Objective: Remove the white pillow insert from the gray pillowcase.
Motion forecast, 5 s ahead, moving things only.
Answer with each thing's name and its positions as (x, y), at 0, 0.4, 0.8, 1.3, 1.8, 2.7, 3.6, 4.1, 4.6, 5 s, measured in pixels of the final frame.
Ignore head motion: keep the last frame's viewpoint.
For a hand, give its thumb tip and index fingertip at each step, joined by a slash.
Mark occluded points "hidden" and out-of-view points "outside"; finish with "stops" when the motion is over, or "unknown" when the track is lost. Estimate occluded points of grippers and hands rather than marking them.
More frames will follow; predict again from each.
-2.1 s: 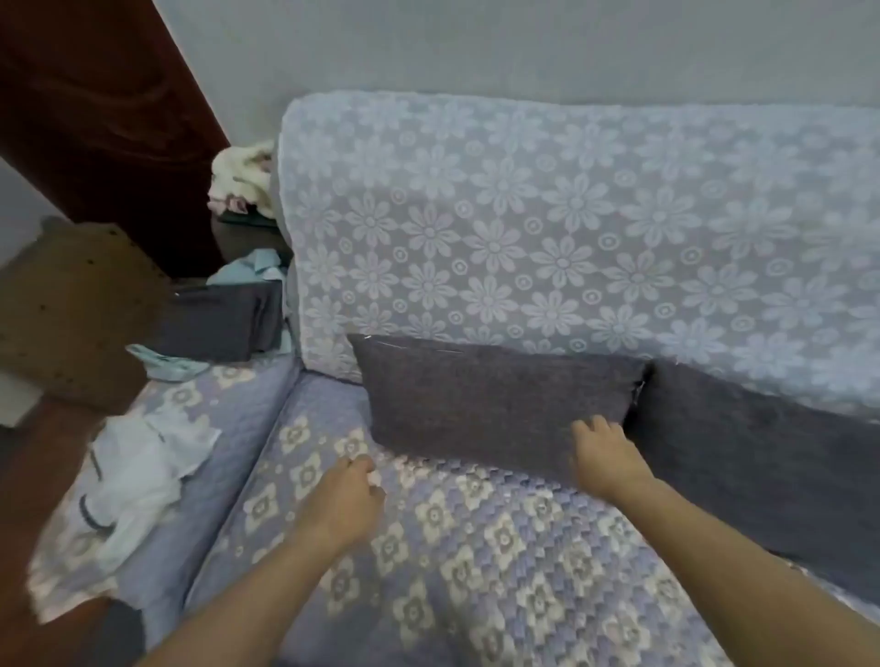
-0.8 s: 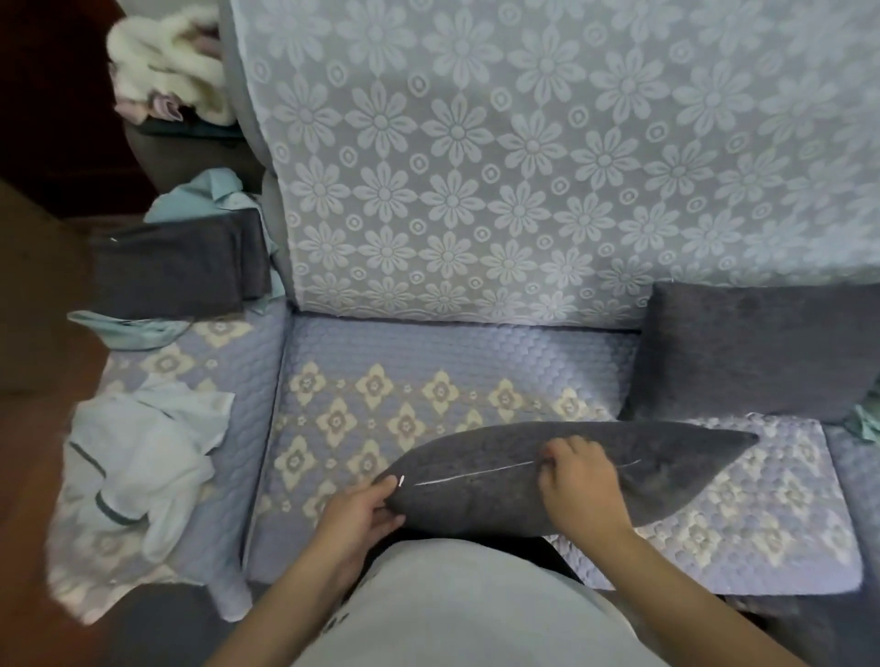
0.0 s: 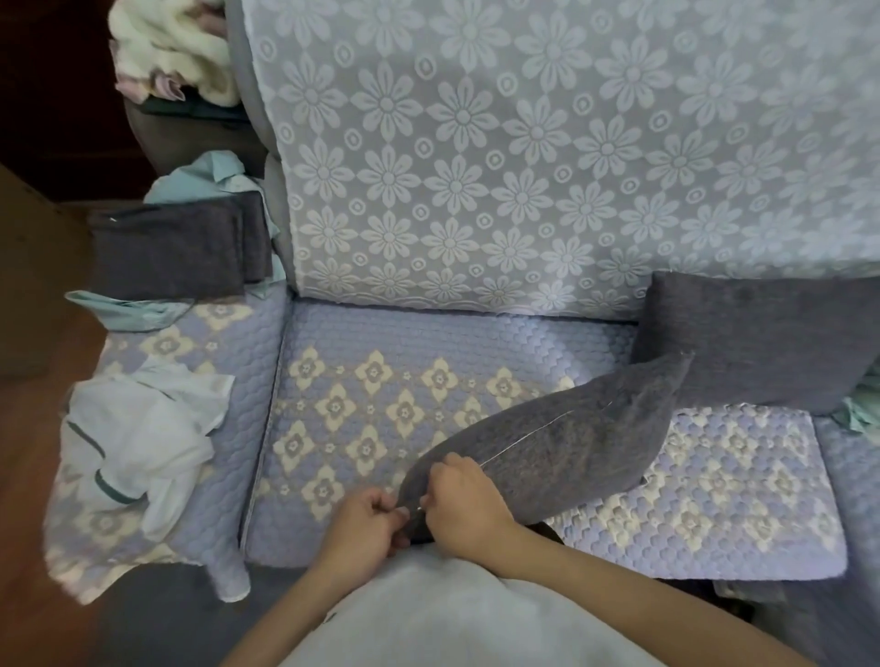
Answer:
gray zippered pillowcase: (553, 448) (538, 455) (526, 456) (523, 462) (516, 464) (540, 512) (543, 518) (553, 503) (613, 478) (616, 475)
white pillow insert with red piping: hidden hidden (501, 464) (510, 470) (521, 478) (541, 497) (545, 535) (610, 550) (690, 541) (721, 556)
left hand: (401, 514)/(396, 519) (384, 504)/(376, 513) (416, 474)/(421, 455) (472, 495)/(471, 486) (451, 535)/(468, 494) (514, 500)/(505, 451) (627, 509)/(622, 485) (650, 555)/(660, 544) (706, 501)/(730, 466) (699, 513)/(761, 522)
right hand: (426, 489)/(433, 484) (538, 432)/(544, 441) (547, 449)/(555, 459) (553, 455)/(557, 456) (742, 468)/(749, 478) (706, 506)/(685, 482) (703, 512)/(665, 494) (669, 442)/(668, 446) (672, 439)/(662, 399) (711, 417)/(705, 415)

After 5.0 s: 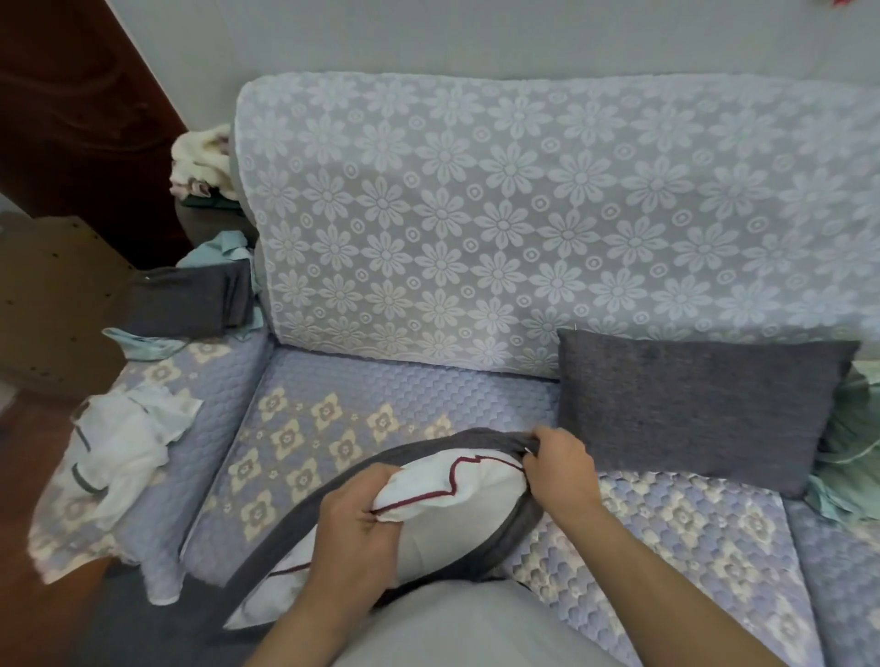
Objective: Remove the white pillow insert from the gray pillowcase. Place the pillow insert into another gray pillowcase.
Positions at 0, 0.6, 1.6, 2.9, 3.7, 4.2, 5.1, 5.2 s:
gray zippered pillowcase: (385, 474) (542, 542) (544, 544) (493, 489) (572, 463) (381, 363) (396, 378) (384, 391)
white pillow insert with red piping: (399, 529) (428, 512) (336, 531) (276, 392) (266, 441) stops
left hand: (404, 497)/(423, 499) (311, 486)/(281, 421) (271, 416)/(264, 401) (204, 309)/(223, 318) (365, 437)/(381, 433) (342, 381)/(349, 353) (320, 354)/(331, 377) (300, 341)/(309, 370)
right hand: (536, 451)/(535, 450) (548, 477)/(537, 462) (574, 533)/(567, 530) (535, 491)/(544, 501) (592, 414)/(616, 408) (392, 337)/(381, 328) (511, 284)/(511, 276) (497, 344)/(503, 350)

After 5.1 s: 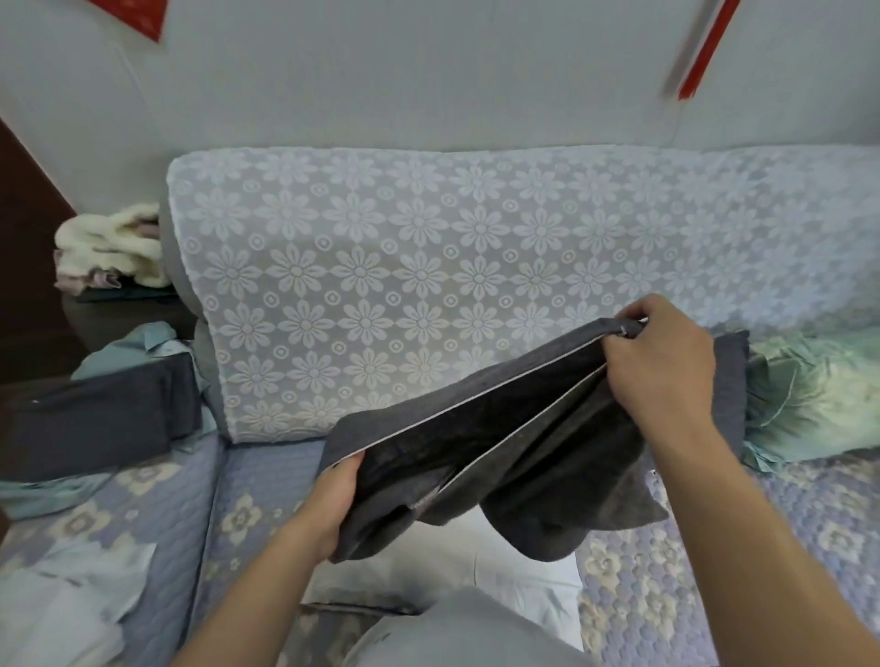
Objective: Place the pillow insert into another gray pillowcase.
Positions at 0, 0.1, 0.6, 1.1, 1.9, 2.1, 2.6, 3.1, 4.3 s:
gray zippered pillowcase: (502, 447) (474, 465) (441, 478) (410, 346) (370, 525) (322, 549) (447, 528) (687, 427) (657, 635)
left hand: (381, 443)/(392, 465) (348, 434)/(355, 464) (307, 499)/(260, 500) (208, 267)/(199, 206) (449, 573)/(455, 551) (451, 518)/(456, 493) (434, 454)/(431, 479) (457, 442)/(455, 459) (560, 543)/(565, 550)
right hand: (620, 335)/(618, 328) (587, 390)/(600, 395) (604, 436)/(602, 436) (575, 335)/(571, 303) (487, 542)/(489, 546) (466, 519)/(463, 522) (493, 454)/(480, 456) (843, 328)/(834, 328) (631, 564)/(623, 547)

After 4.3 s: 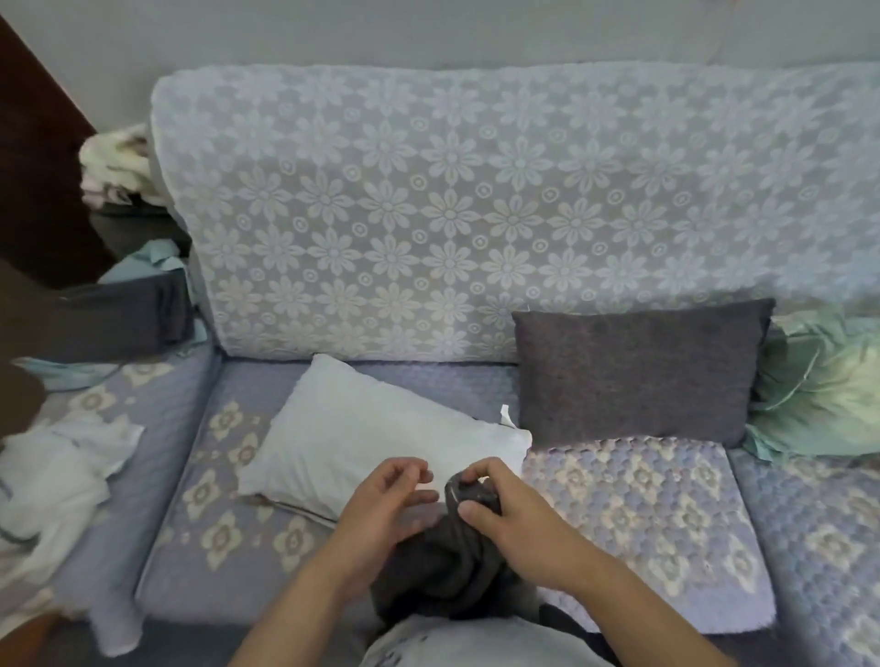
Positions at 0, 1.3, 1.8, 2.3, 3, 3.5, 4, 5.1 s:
gray zippered pillowcase: (447, 564) (548, 546) (657, 576) outside outside stops
white pillow insert with red piping: (378, 447) (389, 420) stops
gray zippered pillowcase: (635, 374) (635, 374) (635, 374) (635, 374) (635, 374) (665, 368) (678, 488) (608, 479)
left hand: (414, 472)/(424, 481) (385, 459)/(380, 467) (554, 500)/(560, 508) (747, 527)/(752, 535) (588, 405)/(549, 385) (613, 349)/(601, 338) (744, 396)/(730, 386) (701, 402)/(644, 429)
right hand: (461, 500)/(461, 484) (566, 458)/(571, 478) (738, 537)/(776, 522) outside (807, 476)/(797, 465) (784, 476)/(776, 462) (736, 392)/(731, 376) (754, 422)/(753, 425)

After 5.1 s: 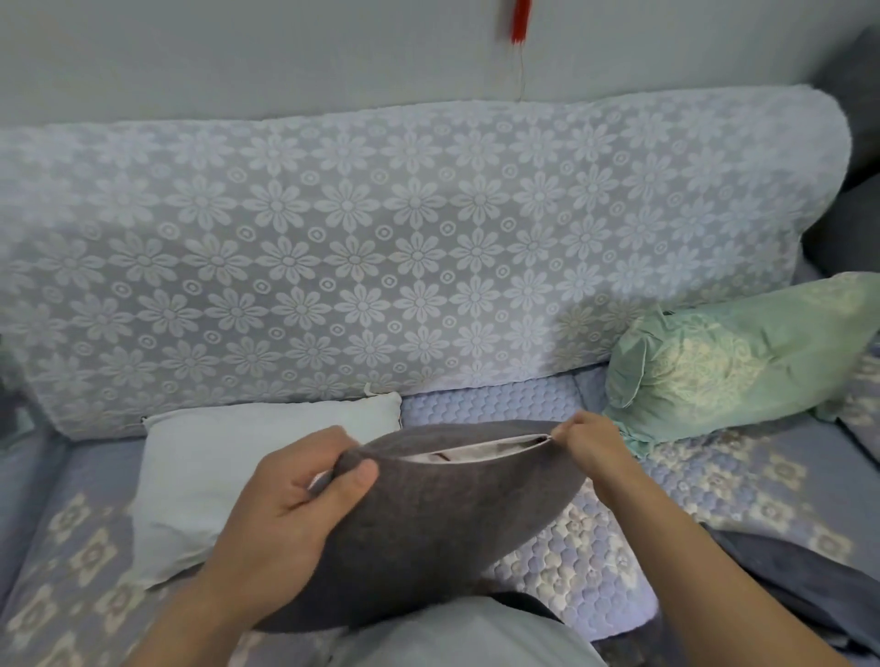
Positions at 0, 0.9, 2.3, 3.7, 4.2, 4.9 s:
gray zippered pillowcase: (426, 523) (432, 538) (367, 569) (296, 594) (313, 536) (345, 521)
white pillow insert with red piping: (467, 452) (320, 567) (419, 568) (264, 625) (336, 604) (320, 616)
left hand: (374, 464)/(347, 495) (422, 572)/(416, 562) (377, 605)/(354, 627) (352, 560)/(356, 568) (302, 597)/(303, 612) (307, 574)/(313, 600)
right hand: (555, 438)/(556, 440) (465, 507)/(458, 515) (519, 524)/(543, 478) (392, 535)/(387, 499) (464, 484)/(452, 471) (481, 476)/(481, 448)

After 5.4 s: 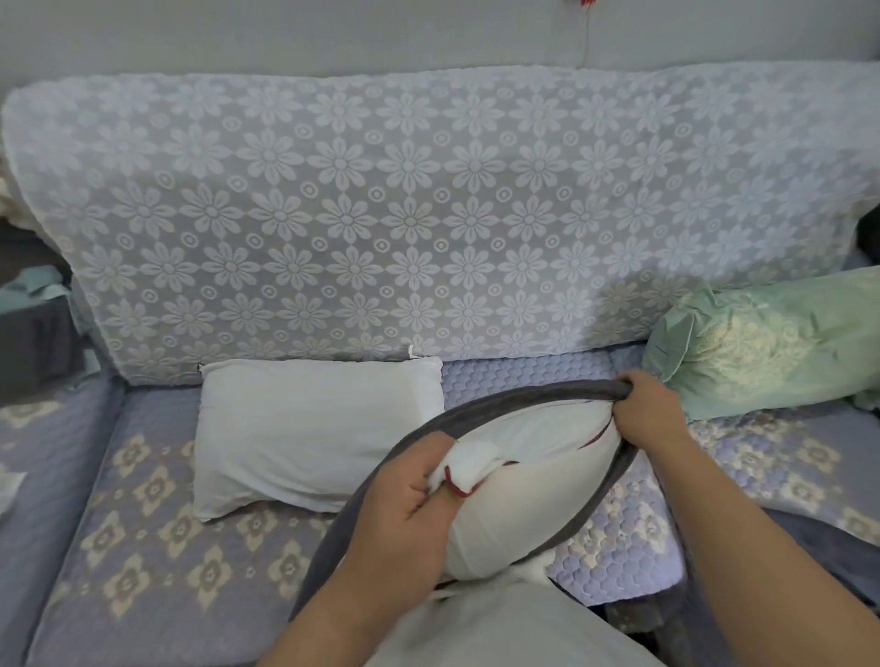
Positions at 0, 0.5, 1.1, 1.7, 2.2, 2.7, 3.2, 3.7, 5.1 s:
gray zippered pillowcase: (447, 440) (571, 491) (555, 493) (530, 498) (562, 526) (550, 494) (527, 439) (572, 478) (764, 369)
white pillow insert with red piping: (502, 488) (432, 492) (446, 505) (410, 506) (439, 444) (375, 445) (372, 513) (328, 466) (360, 415)
left hand: (479, 463)/(481, 483) (550, 479)/(531, 407) (523, 486)/(487, 496) (431, 464)/(435, 459) (408, 348)/(420, 359) (286, 357)/(281, 333) (435, 500)/(438, 479) (332, 468)/(348, 456) (616, 447)/(574, 397)
right hand: (623, 403)/(612, 393) (555, 428)/(573, 425) (588, 445)/(593, 441) (517, 467)/(517, 447) (558, 460)/(557, 467) (547, 456)/(553, 437) (526, 458)/(531, 441) (624, 444)/(635, 429) outside

